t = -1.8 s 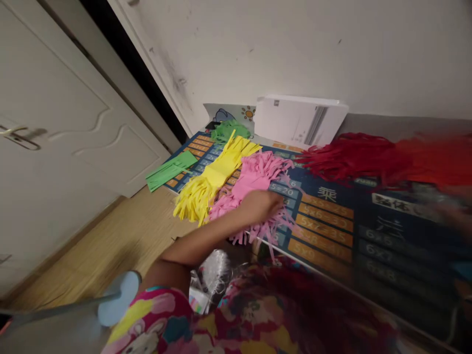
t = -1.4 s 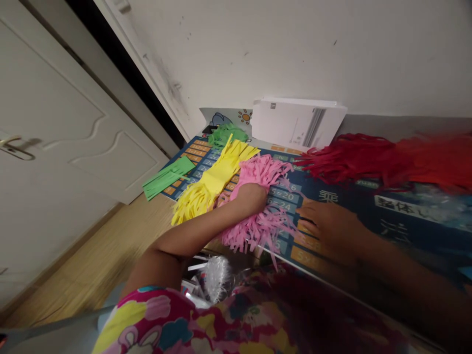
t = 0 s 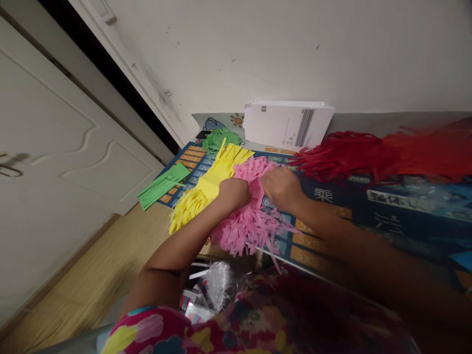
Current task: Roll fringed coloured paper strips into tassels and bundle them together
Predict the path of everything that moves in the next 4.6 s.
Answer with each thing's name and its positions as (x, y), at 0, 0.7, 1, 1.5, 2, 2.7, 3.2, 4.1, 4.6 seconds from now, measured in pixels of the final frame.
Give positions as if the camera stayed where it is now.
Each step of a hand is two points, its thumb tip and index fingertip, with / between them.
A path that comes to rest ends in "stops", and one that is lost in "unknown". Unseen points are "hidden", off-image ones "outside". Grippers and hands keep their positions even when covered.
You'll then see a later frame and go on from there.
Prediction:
pink fringed paper strip: (251, 192) (213, 101) (304, 149) (306, 165) (345, 211) (346, 223) (342, 223) (352, 224) (345, 222)
left hand: (250, 191)/(243, 189) (250, 73)/(248, 69) (305, 146)/(299, 147) (283, 165)/(298, 161) (331, 228)/(341, 219) (319, 228)/(330, 227) (327, 214)/(322, 212) (333, 214)/(335, 212) (333, 232)/(334, 226)
right hand: (260, 183)/(258, 182) (256, 206)/(252, 203) (290, 209)/(287, 177) (286, 179)/(274, 173) (395, 240)/(390, 234) (373, 235)/(363, 236) (361, 223)/(371, 235) (365, 220)/(374, 220) (358, 241)/(346, 231)

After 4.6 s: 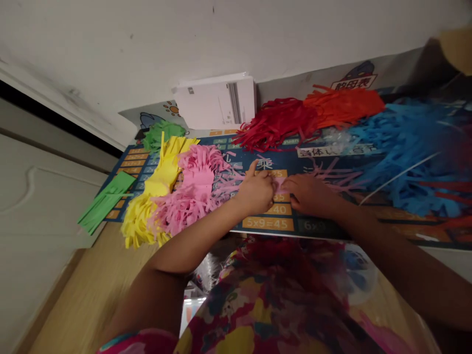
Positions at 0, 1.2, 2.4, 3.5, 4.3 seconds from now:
pink fringed paper strip: (280, 186) (279, 182) (278, 180) (277, 179) (275, 176)
left hand: (272, 197)/(273, 191) (264, 179)/(261, 183) (266, 181)/(267, 178) (261, 176)/(263, 176) (268, 177)/(270, 177)
right hand: (292, 198)/(284, 192) (291, 178)/(298, 184) (281, 181)/(282, 179) (294, 177)/(294, 176) (281, 176)/(283, 177)

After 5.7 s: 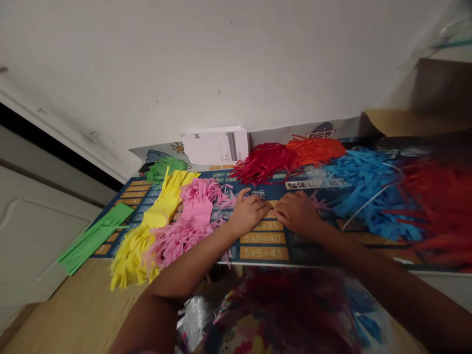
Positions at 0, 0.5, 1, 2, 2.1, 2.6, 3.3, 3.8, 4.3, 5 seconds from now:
pink fringed paper strip: (272, 207) (272, 230) (272, 234) (273, 233) (273, 228) (276, 239) (286, 245) (267, 249) stops
left hand: (268, 213)/(271, 211) (270, 234)/(270, 235) (270, 238)/(264, 240) (271, 236)/(272, 232) (270, 235)/(271, 230) (272, 235)/(276, 223) (285, 236)/(291, 237) (268, 224)/(273, 237) (268, 224)/(270, 233) (274, 230)/(275, 234)
right hand: (275, 211)/(277, 214) (280, 231)/(282, 240) (278, 232)/(283, 243) (275, 232)/(273, 237) (277, 230)/(274, 231) (281, 237)/(269, 223) (296, 232)/(295, 236) (334, 186)/(328, 185) (337, 187)/(333, 189) (286, 230)/(281, 230)

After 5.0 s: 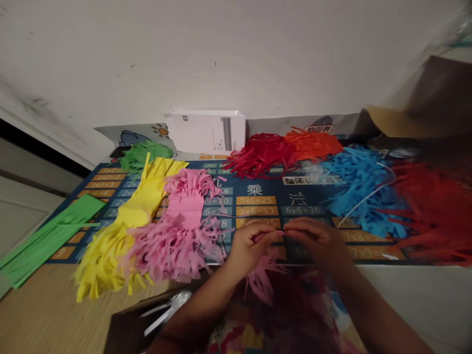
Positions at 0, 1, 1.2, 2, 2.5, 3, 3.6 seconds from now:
pink fringed paper strip: (267, 254) (272, 251) (269, 251) (287, 242) (286, 240) (280, 245) (267, 255)
white string: (363, 201) (363, 201) (363, 201) (363, 201) (363, 201) (359, 201) (311, 213)
left hand: (279, 231)/(278, 234) (293, 252)/(288, 243) (287, 243)/(285, 242) (285, 239)/(292, 239) (291, 238)/(291, 239) (281, 233)/(288, 233) (274, 230)/(268, 225)
right hand: (291, 230)/(285, 230) (290, 242)/(288, 245) (290, 239)/(288, 244) (294, 236)/(290, 240) (300, 237)/(295, 238) (395, 151)/(400, 165) (283, 230)/(281, 237)

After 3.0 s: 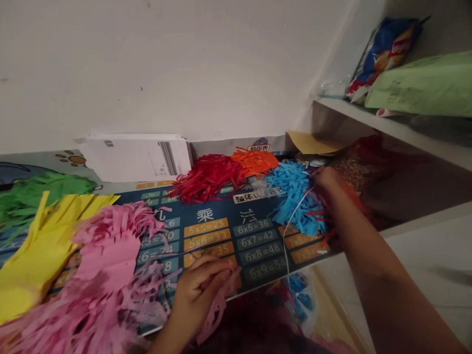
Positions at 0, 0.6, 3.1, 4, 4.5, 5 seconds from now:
pink fringed paper strip: (225, 285) (208, 306) hidden hidden hidden hidden
yellow fringed paper strip: hidden hidden hidden (4, 300) outside outside
white string: (295, 210) (251, 238) hidden hidden hidden hidden
left hand: (225, 269)/(233, 267) (213, 272)/(211, 264) (49, 288)/(49, 290) (18, 284)/(24, 283) outside outside
right hand: (308, 167)/(313, 177) (227, 265)/(227, 273) unknown

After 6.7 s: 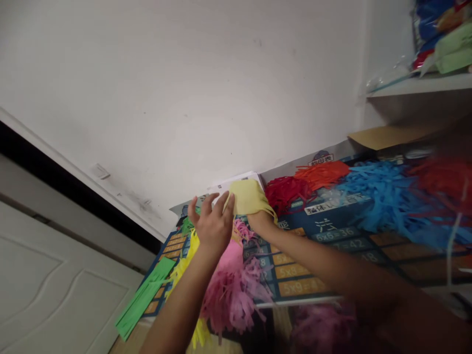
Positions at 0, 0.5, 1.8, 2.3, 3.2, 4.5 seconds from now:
yellow fringed paper strip: (246, 197) (316, 250) (311, 245) (315, 241) (307, 241) (302, 238)
left hand: (231, 207)/(240, 197) (314, 260)/(315, 251) (294, 244)/(291, 246) (302, 249)/(303, 252) (289, 239)/(290, 246) (293, 240)/(295, 241)

